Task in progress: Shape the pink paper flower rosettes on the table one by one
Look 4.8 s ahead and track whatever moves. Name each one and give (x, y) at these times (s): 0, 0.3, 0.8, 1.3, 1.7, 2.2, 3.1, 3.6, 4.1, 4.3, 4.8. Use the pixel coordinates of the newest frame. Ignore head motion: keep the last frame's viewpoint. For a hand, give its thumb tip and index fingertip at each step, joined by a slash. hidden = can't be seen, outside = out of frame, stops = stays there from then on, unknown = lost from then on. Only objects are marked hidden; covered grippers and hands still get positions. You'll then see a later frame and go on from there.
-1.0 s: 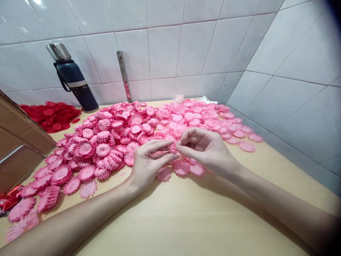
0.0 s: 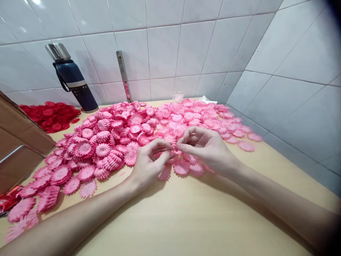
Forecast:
pink paper rosette: (175, 148) (174, 150) (170, 148) (173, 150) (170, 154) (173, 149) (169, 144) (168, 146) (168, 147) (169, 145) (170, 145)
left hand: (174, 151)/(173, 148) (175, 150)/(176, 153) (162, 145)/(163, 151) (168, 149)/(168, 159) (165, 153)/(163, 164) (180, 159)/(174, 165) (175, 152)/(169, 141) (173, 148)/(169, 149) (169, 145)/(164, 160) (171, 146)/(170, 148) (173, 148)/(171, 144)
right hand: (177, 148)/(185, 143) (177, 150)/(185, 145) (184, 146)/(186, 143) (179, 145)/(183, 143) (192, 128)/(198, 127) (182, 136)/(182, 131) (177, 149)/(175, 139) (177, 150)/(175, 140) (175, 154)/(172, 142) (177, 151)/(173, 141) (178, 148)/(174, 141)

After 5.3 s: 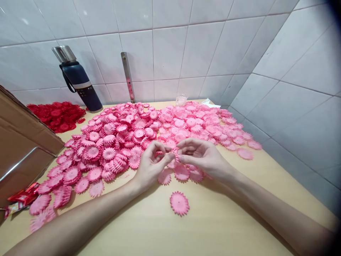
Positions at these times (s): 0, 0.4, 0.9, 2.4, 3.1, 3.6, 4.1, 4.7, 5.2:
pink layered paper rosette: (180, 203) (180, 203) (180, 203) (180, 203) (177, 204) (172, 158) (176, 155) stops
left hand: (174, 154)/(167, 153) (175, 155)/(176, 160) (168, 151)/(169, 157) (169, 150)/(167, 154) (164, 149)/(163, 138) (175, 158)/(173, 159) (179, 163)/(173, 156) (173, 154)/(169, 153) (174, 157)/(170, 155)
right hand: (179, 159)/(177, 148) (179, 157)/(179, 150) (195, 134)/(199, 133) unknown

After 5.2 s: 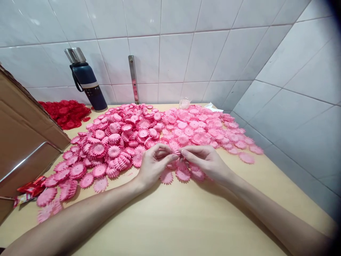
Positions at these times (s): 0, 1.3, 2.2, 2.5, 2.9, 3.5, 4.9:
left hand: (178, 157)/(173, 155) (176, 154)/(178, 155) (178, 154)/(179, 155) (179, 155)/(178, 157) (176, 152)/(176, 157) (169, 148)/(170, 152) (181, 157)/(176, 156)
right hand: (181, 156)/(174, 155) (182, 155)/(178, 154) (182, 155)/(179, 157) (180, 160)/(175, 161) (182, 158)/(181, 160) (190, 157)/(192, 159) (183, 160)/(186, 166)

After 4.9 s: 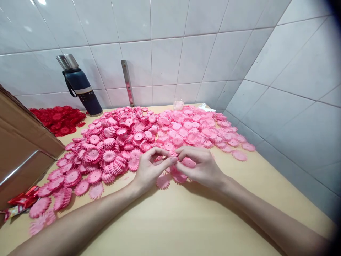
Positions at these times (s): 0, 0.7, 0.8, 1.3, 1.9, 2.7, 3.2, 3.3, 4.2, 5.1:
pink layered paper rosette: (174, 155) (172, 154) (171, 153) (172, 153) (172, 157) (172, 156) (171, 155) (171, 155) (166, 150) (171, 155)
left hand: (175, 159)/(171, 158) (168, 154)/(166, 158) (166, 153)/(165, 157) (167, 154)/(165, 159) (169, 158)/(168, 162) (172, 158)/(172, 159) (168, 155)/(170, 157) (168, 154)/(170, 157) (161, 149)/(162, 153) (167, 153)/(168, 158)
right hand: (177, 162)/(180, 167) (177, 153)/(176, 158) (177, 152)/(177, 157) (178, 150)/(178, 155) (175, 156)/(176, 161) (174, 155)/(175, 160) (175, 154)/(175, 159) (173, 158)/(173, 160) (186, 140)/(188, 145) (179, 155)/(178, 157)

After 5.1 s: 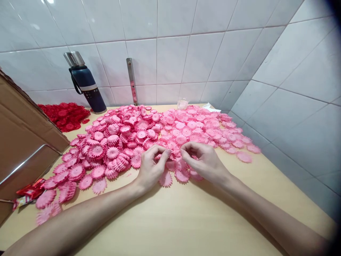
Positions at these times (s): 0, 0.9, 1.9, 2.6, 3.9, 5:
pink layered paper rosette: (175, 153) (175, 153) (170, 160) (174, 154) (173, 151) (172, 155)
left hand: (171, 151)/(171, 156) (172, 154)/(172, 157) (167, 155)/(164, 153) (176, 155)/(173, 151) (175, 156)/(169, 149) (170, 152)/(169, 157)
right hand: (183, 153)/(182, 156) (179, 153)/(181, 150) (185, 150)/(196, 145) (180, 158)/(194, 151) (179, 160)/(178, 147) (178, 158)/(182, 147)

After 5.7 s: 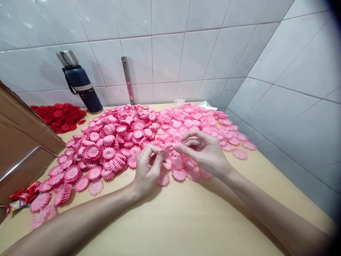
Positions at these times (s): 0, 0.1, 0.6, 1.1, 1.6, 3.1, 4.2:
pink layered paper rosette: (167, 153) (167, 153) (168, 151) (167, 159) (169, 159) stops
left hand: (163, 152)/(163, 159) (159, 150)/(159, 158) (164, 148)/(164, 150) (165, 150)/(164, 160) (168, 153)/(166, 163) (170, 154)/(166, 165) (177, 162)/(170, 171)
right hand: (175, 148)/(181, 143) (179, 144)/(185, 140) (187, 140)/(181, 141) (169, 160)/(170, 158) (173, 155)/(173, 159) (177, 156)/(173, 155) (174, 163)/(173, 167)

